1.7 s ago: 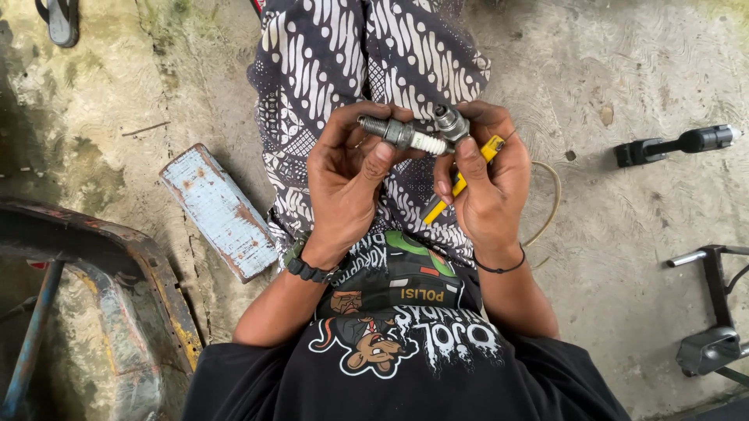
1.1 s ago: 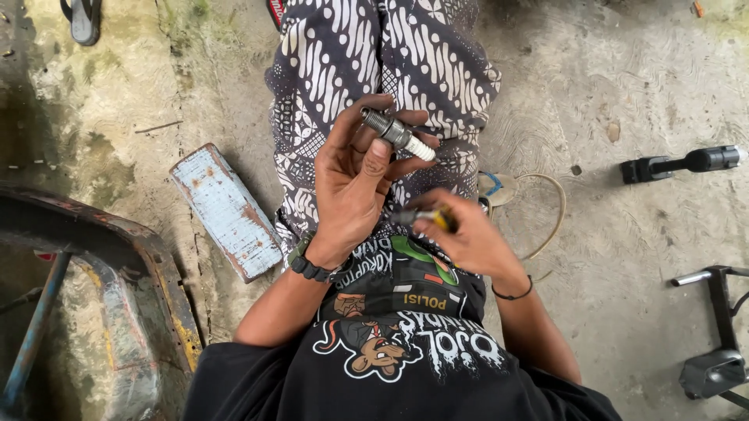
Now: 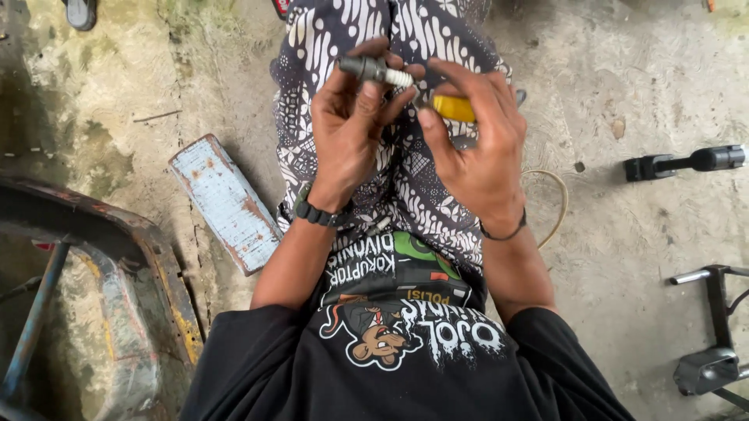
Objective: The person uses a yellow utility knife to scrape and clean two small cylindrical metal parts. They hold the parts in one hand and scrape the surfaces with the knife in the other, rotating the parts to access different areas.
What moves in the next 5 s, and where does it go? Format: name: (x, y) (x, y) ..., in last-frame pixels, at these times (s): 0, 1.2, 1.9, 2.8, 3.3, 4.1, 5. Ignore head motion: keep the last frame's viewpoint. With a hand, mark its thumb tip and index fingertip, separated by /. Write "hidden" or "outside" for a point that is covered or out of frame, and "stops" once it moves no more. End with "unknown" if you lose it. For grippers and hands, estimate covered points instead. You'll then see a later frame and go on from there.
spark plug with white insulator: (377, 71) (390, 170) (379, 159) (381, 149) (387, 150) (394, 160) (394, 158)
yellow utility knife: (462, 108) (455, 223) (448, 200) (467, 200) (466, 198) (478, 206) (469, 203)
left hand: (378, 82)/(383, 45) (395, 195)/(389, 151) (388, 178)/(387, 138) (375, 173)/(381, 146) (385, 162)/(383, 147) (397, 181)/(394, 152) (397, 187)/(390, 160)
right hand: (424, 113)/(435, 70) (405, 222)/(415, 166) (402, 190)/(406, 166) (436, 215)/(456, 176) (434, 183)/(436, 160) (434, 178)/(447, 175) (426, 181)/(439, 176)

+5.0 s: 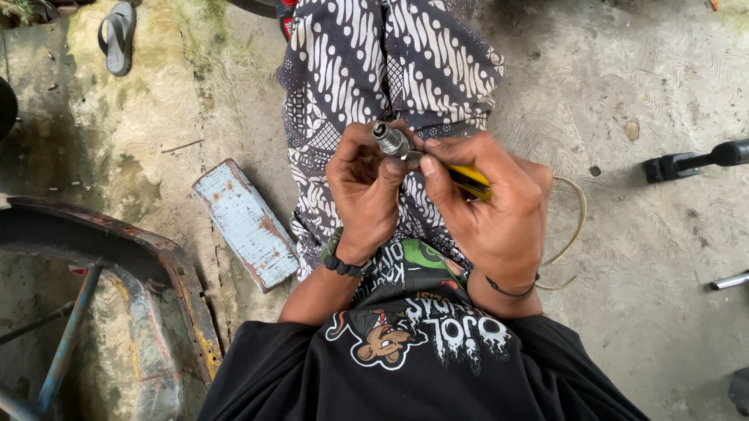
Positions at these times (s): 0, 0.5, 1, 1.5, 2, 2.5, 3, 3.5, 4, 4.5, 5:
spark plug with white insulator: (394, 143) (393, 141) (395, 140) (394, 129) (398, 134) (396, 132) (395, 129) (395, 127) (391, 124) (382, 144) (363, 132)
yellow utility knife: (469, 179) (470, 176) (474, 170) (477, 165) (471, 176) (468, 174) (468, 164) (462, 167) (459, 150) (455, 163) (453, 185)
left hand: (398, 168)/(391, 147) (396, 164)/(394, 146) (401, 160)/(395, 144) (386, 142)/(406, 104) (391, 149)/(414, 124) (392, 147)/(413, 121) (389, 142)/(411, 119) (388, 142)/(411, 119) (386, 141)/(396, 110) (407, 141)/(412, 149) (384, 126)/(394, 134)
right hand: (425, 159)/(438, 156) (425, 158)/(440, 154) (431, 145)/(444, 144) (438, 144)/(448, 136) (428, 154)/(442, 154) (425, 149)/(439, 149) (423, 142)/(439, 140) (421, 143)/(435, 149) (422, 151)/(449, 120) (430, 170)/(437, 143) (404, 175)/(422, 128)

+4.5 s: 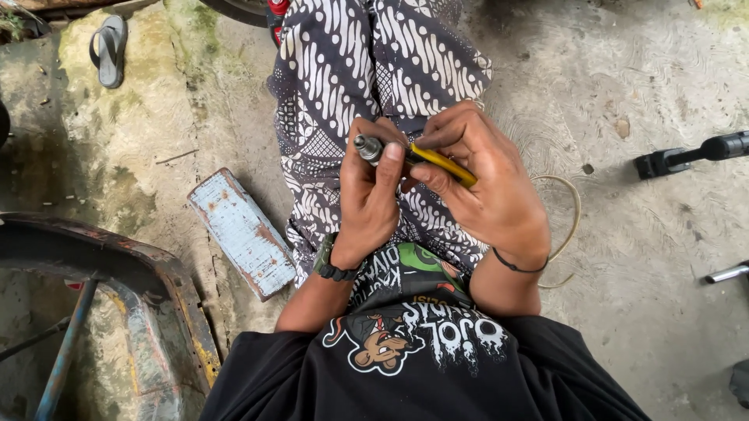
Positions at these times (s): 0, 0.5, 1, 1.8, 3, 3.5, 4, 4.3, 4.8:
spark plug with white insulator: (371, 149) (352, 137) (371, 137) (407, 148) (410, 157) (418, 160) stops
yellow utility knife: (444, 165) (443, 187) (474, 196) (495, 229) (490, 242) (502, 243) stops
left hand: (395, 145)/(400, 152) (372, 130)/(383, 138) (354, 142)/(382, 125) (401, 156)/(415, 137) (399, 174)/(415, 151) (411, 173)/(421, 164) (413, 170)/(423, 161) (414, 170)/(423, 160) (410, 176)/(416, 166)
right hand: (419, 173)/(426, 146) (394, 179)/(410, 131) (426, 156)/(451, 148) (442, 172)/(464, 173) (429, 183)/(455, 185) (442, 185)/(467, 186) (438, 184)/(462, 188) stops

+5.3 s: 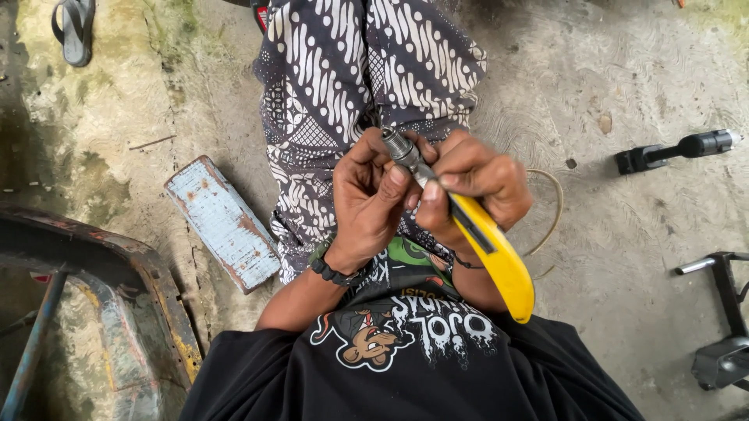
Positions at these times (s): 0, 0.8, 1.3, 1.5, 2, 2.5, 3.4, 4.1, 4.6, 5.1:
yellow utility knife: (487, 246) (480, 246) (479, 244) (479, 244) (480, 242) (480, 241) (480, 242) (484, 235) (491, 230) (483, 238)
right hand: (425, 177)/(448, 187) (414, 181)/(434, 190) (414, 177)/(434, 186) (422, 175)/(443, 181) (420, 169)/(439, 178) (423, 167)/(439, 178) (415, 178)/(436, 184) (425, 167)/(447, 173) (432, 162)/(455, 166) (425, 175)/(447, 180)

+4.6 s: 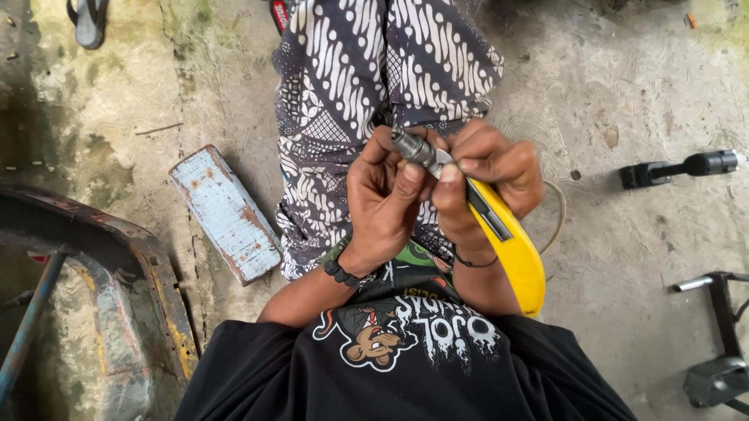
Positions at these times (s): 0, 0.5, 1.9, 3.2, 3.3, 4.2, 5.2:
spark plug with white insulator: (418, 151) (411, 148) (407, 147) (408, 123) (408, 124) (391, 130) (379, 138)
yellow utility knife: (501, 234) (492, 242) (481, 234) (529, 198) (541, 189) (477, 208) (493, 181)
left hand: (417, 162)/(421, 152) (412, 159)/(417, 147) (406, 156)/(413, 141) (390, 127)/(418, 91) (390, 128)/(414, 94) (373, 128)/(389, 95) (353, 121)/(394, 120)
right hand: (446, 164)/(468, 169) (437, 176)/(458, 182) (432, 161)/(449, 170) (497, 147)/(476, 152) (500, 141)/(478, 154) (441, 159)/(445, 164) (504, 185)/(491, 148)

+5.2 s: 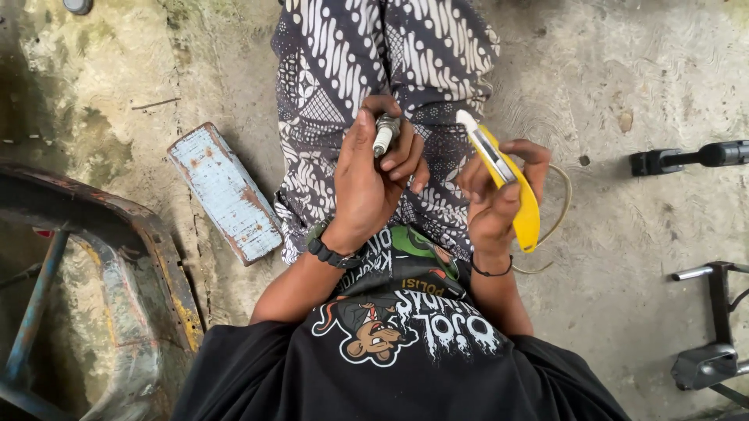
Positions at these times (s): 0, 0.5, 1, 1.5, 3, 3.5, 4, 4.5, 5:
spark plug with white insulator: (385, 133) (394, 138) (390, 148) (394, 157) (402, 157) (404, 156) (409, 168) stops
yellow utility knife: (504, 179) (460, 178) (441, 166) (432, 156) (451, 172) stops
left hand: (358, 114)/(402, 115) (369, 118)/(400, 118) (355, 127)/(404, 126) (363, 129)/(412, 136) (384, 120)/(414, 147) (382, 124)/(417, 139) (389, 131)/(416, 148) stops
right hand: (516, 185)/(504, 143) (529, 281)/(460, 157) (457, 169)/(436, 146) (446, 155)/(423, 142) (421, 159)/(423, 137) (427, 155)/(423, 135) (428, 158)/(420, 139) stops

